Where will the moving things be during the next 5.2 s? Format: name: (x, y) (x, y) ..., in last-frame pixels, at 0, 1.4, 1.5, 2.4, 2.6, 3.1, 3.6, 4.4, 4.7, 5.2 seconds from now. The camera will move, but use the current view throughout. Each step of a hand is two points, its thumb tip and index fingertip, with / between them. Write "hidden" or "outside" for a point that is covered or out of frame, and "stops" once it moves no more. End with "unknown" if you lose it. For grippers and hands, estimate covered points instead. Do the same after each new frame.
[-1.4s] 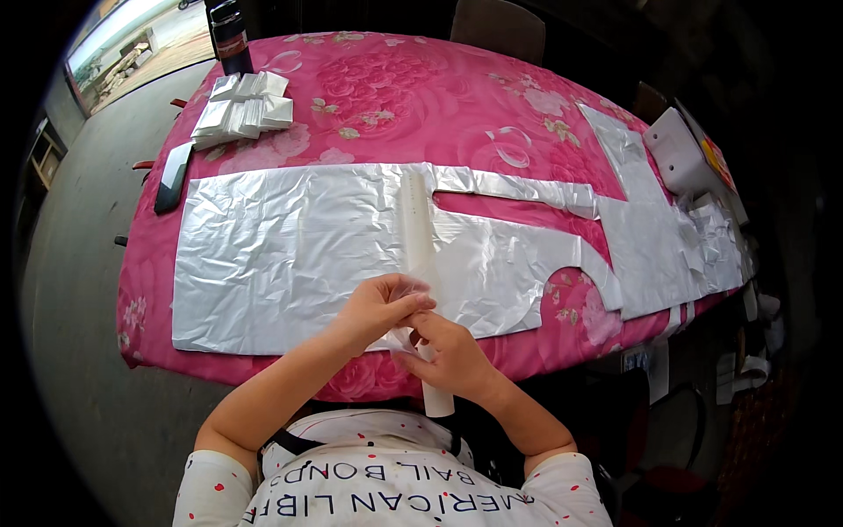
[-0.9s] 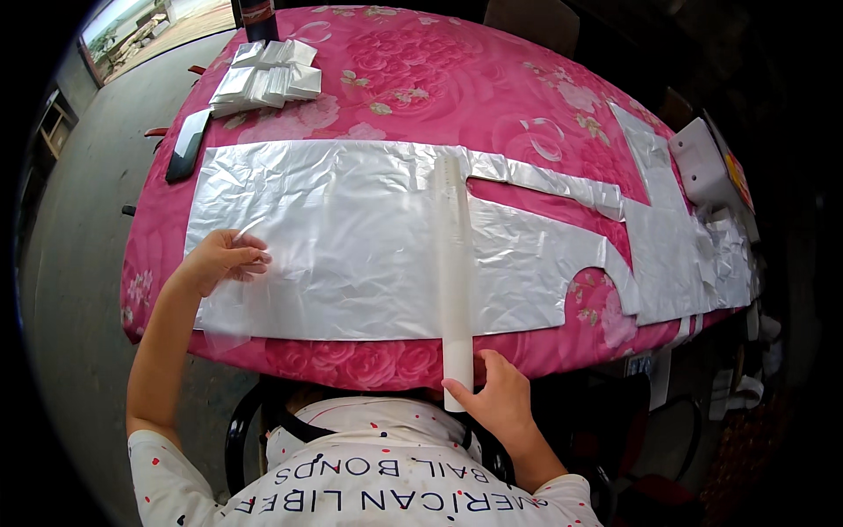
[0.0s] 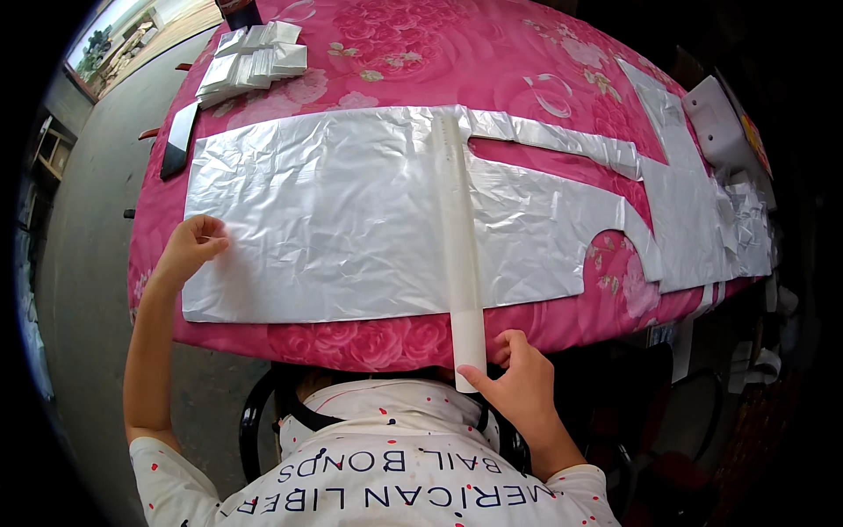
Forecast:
white plastic tube: (460, 250) (461, 249) (461, 249) (461, 249) (461, 249) (457, 252) (305, 253) (227, 262) (250, 236) (316, 229)
thin translucent plastic apron: (342, 221) (393, 201) (397, 202) (332, 205) (332, 201) (348, 221) (291, 213) (215, 230) (238, 193) (309, 182)
left hand: (224, 242)/(221, 225) (431, 258)/(429, 208) (429, 259)/(427, 208) (444, 258)/(442, 207) (424, 245)/(426, 194) (398, 119)/(419, 139) (213, 222)/(245, 222) (257, 366)/(239, 333) (218, 388)/(278, 350) (292, 382)/(328, 364)
right hand: (461, 369)/(499, 349) (498, 118)/(490, 115) (536, 113)/(529, 107) (219, 270)/(216, 232) (287, 273)/(276, 220) (476, 299)/(465, 250) (284, 336)/(263, 305) (207, 253)/(216, 190) (216, 225)/(223, 194) (261, 260)/(268, 224)

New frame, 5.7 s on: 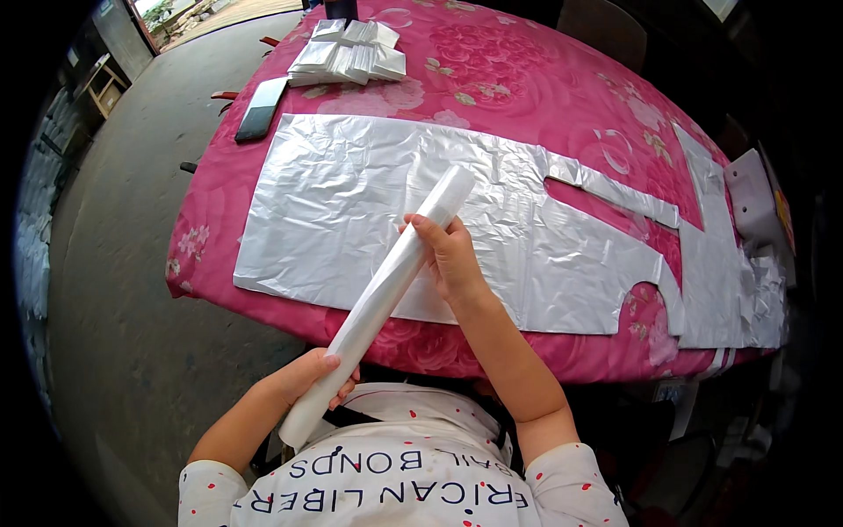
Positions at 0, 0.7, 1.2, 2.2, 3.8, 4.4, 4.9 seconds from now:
white plastic tube: (378, 300) (361, 331) (349, 378) (433, 266) (463, 172) stops
thin translucent plastic apron: (398, 270) (390, 287) (516, 243) (465, 235) (452, 265) (452, 285) (460, 257)
left hand: (337, 356)/(355, 376) (332, 387)/(348, 392) (308, 418)/(321, 410) (432, 372)/(447, 311) (439, 368)/(467, 342) (423, 355)/(449, 336) (438, 289)/(442, 252)
right hand: (418, 217)/(421, 207) (431, 222)/(433, 225) (577, 184)/(574, 183) (506, 166)/(509, 160) (501, 194)/(488, 165) (466, 327)/(445, 300) (474, 273)/(474, 277)

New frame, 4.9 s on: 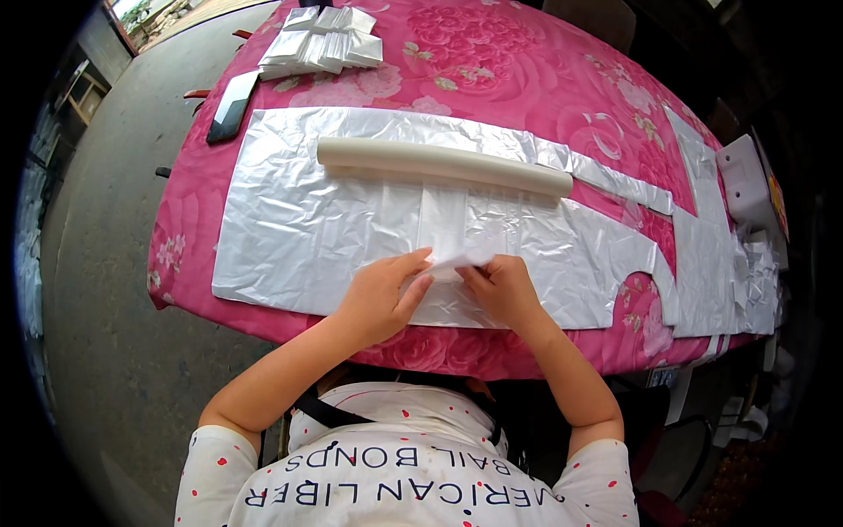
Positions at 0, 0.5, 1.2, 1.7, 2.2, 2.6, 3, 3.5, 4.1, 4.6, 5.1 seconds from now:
white plastic tube: (447, 163) (447, 163) (447, 163) (447, 163) (447, 163) (447, 163) (447, 163) (447, 163) (447, 163) (445, 175) (444, 246)
thin translucent plastic apron: (445, 253) (445, 235) (451, 258) (444, 269) (436, 258) (444, 259) (445, 259) (402, 260) (378, 224) (468, 94) (468, 94)
left hand: (422, 289)/(426, 249) (442, 310)/(437, 255) (428, 296)/(443, 277) (427, 311)/(429, 271) (423, 278)/(398, 222) (466, 311)/(434, 228) (465, 312)/(430, 226) (354, 381)/(364, 366) (333, 351)/(327, 321) (352, 350)/(351, 321) (469, 306)/(464, 236)
right hand: (461, 270)/(461, 273) (453, 261)/(463, 258) (474, 264)/(457, 248) (466, 282)/(461, 279) (453, 260)/(466, 278) (454, 264)/(467, 278) (477, 290)/(494, 276) (366, 300)/(377, 246) (412, 222)/(417, 216) (486, 132)/(497, 118) (495, 317)/(490, 282)

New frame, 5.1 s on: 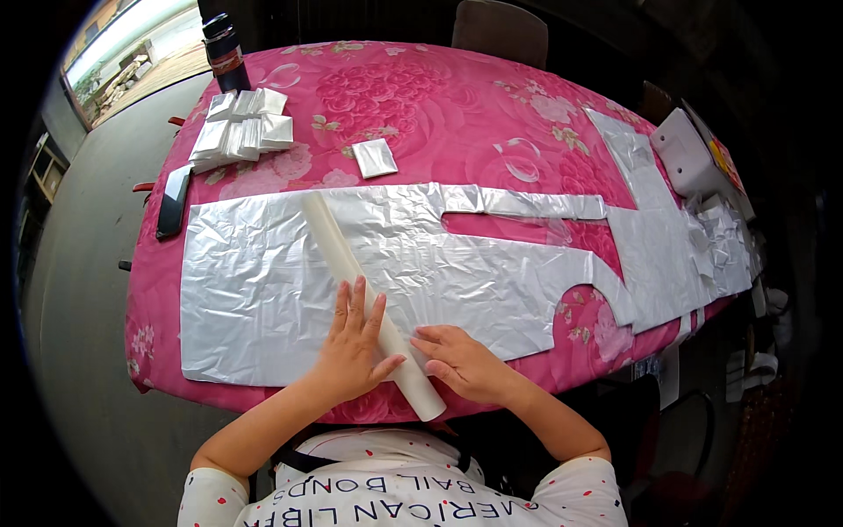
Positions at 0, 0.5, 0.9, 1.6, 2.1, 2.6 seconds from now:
white plastic tube: (369, 310) (415, 311) (421, 310) (425, 309) (429, 312) (441, 315)
thin translucent plastic apron: (402, 279) (432, 282) (432, 279) (407, 291) (341, 291) (327, 291)
left hand: (403, 359)/(385, 298) (442, 364)/(426, 298) (443, 364)/(422, 293) (453, 351)/(448, 323) (249, 315)/(253, 308) (231, 285)/(228, 266)
right hand: (430, 364)/(420, 333) (574, 276)/(583, 257) (597, 276)/(602, 266) (447, 383)/(450, 360) (441, 423)/(469, 418) (449, 422)/(466, 423)

